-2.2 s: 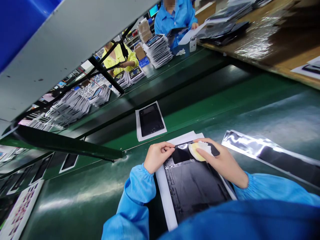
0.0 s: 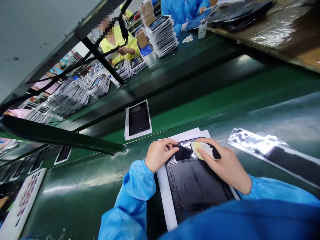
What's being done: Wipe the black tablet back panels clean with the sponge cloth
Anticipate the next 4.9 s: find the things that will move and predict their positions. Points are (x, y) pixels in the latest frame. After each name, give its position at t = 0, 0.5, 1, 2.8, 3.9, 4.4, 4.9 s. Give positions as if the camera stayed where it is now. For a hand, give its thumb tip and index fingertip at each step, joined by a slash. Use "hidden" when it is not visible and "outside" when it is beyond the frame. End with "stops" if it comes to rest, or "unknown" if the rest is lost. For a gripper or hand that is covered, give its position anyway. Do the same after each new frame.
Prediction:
yellow and white sponge cloth: (202, 150) (201, 150) (202, 151) (233, 140) (222, 168) (309, 159) outside
black tablet back panel on white sheet: (197, 183) (197, 183) (197, 183) (197, 183) (223, 194) (225, 108) (193, 107)
small black film patch: (186, 151) (183, 152) (185, 153) (185, 153) (191, 142) (207, 82) hidden
left hand: (176, 148)/(177, 145) (177, 149)/(177, 144) (170, 157)/(177, 150) (198, 163)/(199, 153) (183, 129)/(180, 116) (182, 105)/(178, 105) (178, 99)/(174, 95)
right hand: (199, 148)/(196, 143) (198, 149)/(196, 143) (198, 148)/(196, 142) (233, 134)/(232, 138) (230, 154)/(215, 151) outside/(303, 128) unknown

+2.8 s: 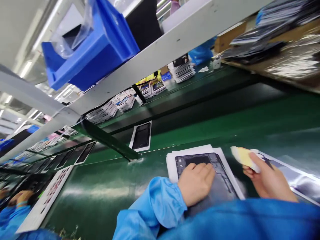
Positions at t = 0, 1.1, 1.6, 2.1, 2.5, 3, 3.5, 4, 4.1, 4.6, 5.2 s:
yellow and white sponge cloth: (246, 158) (231, 177) outside outside outside outside hidden hidden hidden hidden hidden
black tablet back panel on white sheet: (207, 190) (226, 182) (230, 126) (205, 124) outside stops
small black film patch: (197, 161) (203, 152) (218, 106) hidden hidden hidden hidden hidden hidden hidden hidden
clear backing strip: (290, 177) (290, 177) (290, 177) (290, 177) (319, 196) hidden hidden hidden hidden hidden hidden
left hand: (211, 177)/(213, 169) (195, 140)/(194, 130) (196, 123)/(193, 123) (193, 118)/(190, 114) outside outside outside outside outside outside outside
right hand: (245, 152)/(245, 156) (236, 164)/(225, 163) outside/(315, 153) unknown

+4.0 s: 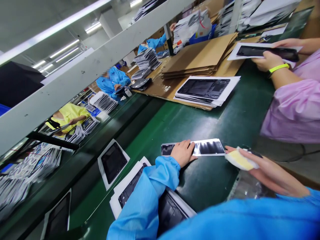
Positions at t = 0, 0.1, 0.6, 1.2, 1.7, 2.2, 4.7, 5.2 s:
yellow and white sponge cloth: (241, 159) (236, 155) (226, 153) (249, 169) (236, 171) (234, 164) (169, 155) (142, 175)
small black film patch: hidden hidden hidden hidden hidden (210, 155) (134, 186) (134, 188)
glossy strip with black film patches: (194, 149) (192, 149) (190, 146) (193, 150) (193, 151) (192, 151) (178, 156) (178, 156)
left hand: (199, 158)/(194, 143) (198, 157)/(194, 144) (194, 153)/(195, 153) (195, 153)/(194, 157) (197, 153)/(194, 156) (196, 156)/(194, 161) (124, 190)/(127, 185) (127, 190)/(130, 186)
right hand: (237, 147)/(229, 149) (227, 145)/(223, 148) (218, 145)/(217, 147) (237, 157)/(228, 161) (226, 159)/(220, 162) (224, 155)/(219, 156) (161, 158)/(164, 157) (136, 177)/(138, 170)

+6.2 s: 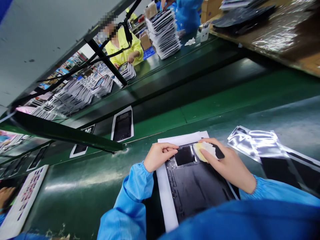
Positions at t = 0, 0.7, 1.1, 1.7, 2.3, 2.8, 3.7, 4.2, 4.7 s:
left hand: (177, 151)/(179, 148) (177, 151)/(179, 148) (177, 151)/(179, 148) (177, 151)/(179, 148) (177, 153)/(178, 149) (177, 153)/(179, 149) (170, 162)/(178, 158) (171, 166)/(181, 164) (184, 162)/(192, 157)

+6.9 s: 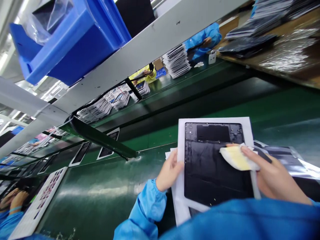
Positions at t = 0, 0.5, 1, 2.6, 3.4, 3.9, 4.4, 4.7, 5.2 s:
yellow and white sponge cloth: (239, 157) (294, 205) outside hidden (247, 171) (223, 160) (219, 162) stops
black tablet back panel on white sheet: (218, 165) (155, 128) (142, 132) stops
small black film patch: (213, 133) (153, 118) hidden hidden hidden hidden hidden hidden hidden
small black film patch: hidden (316, 199) (316, 199) (244, 173) (211, 163) (203, 163) stops
left hand: (182, 160)/(182, 146) (145, 125)/(146, 128) (198, 133)/(198, 125) (264, 204)/(276, 173) (195, 159)/(198, 156) (189, 160)/(192, 158) stops

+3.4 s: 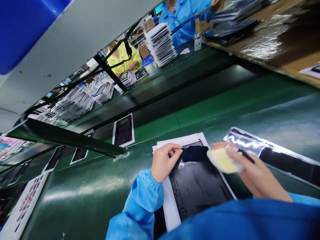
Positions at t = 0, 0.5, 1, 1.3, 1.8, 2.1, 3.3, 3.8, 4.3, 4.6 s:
yellow and white sponge cloth: (225, 159) (205, 150) (201, 151) (201, 151) (201, 152) (201, 152) (200, 153) (200, 153) (195, 152) (198, 150)
small black film patch: (194, 154) (187, 155) (186, 155) (186, 155) (186, 155) (186, 155) (184, 155) stops
left hand: (179, 151)/(182, 148) (174, 152)/(178, 149) (174, 152)/(178, 150) (174, 152)/(178, 149) (174, 152)/(178, 150) (174, 152)/(178, 150) (176, 153)/(178, 150) (174, 158)/(177, 153) (175, 170)/(179, 164) (175, 169)/(180, 162)
right hand: (224, 147)/(213, 145) (200, 146)/(199, 143) (198, 149)/(195, 143) (198, 150)/(195, 144) (197, 149)/(195, 145) (197, 150)/(194, 145) (197, 151)/(195, 147) (197, 151)/(195, 146) (189, 152)/(187, 146) (192, 148)/(189, 145)

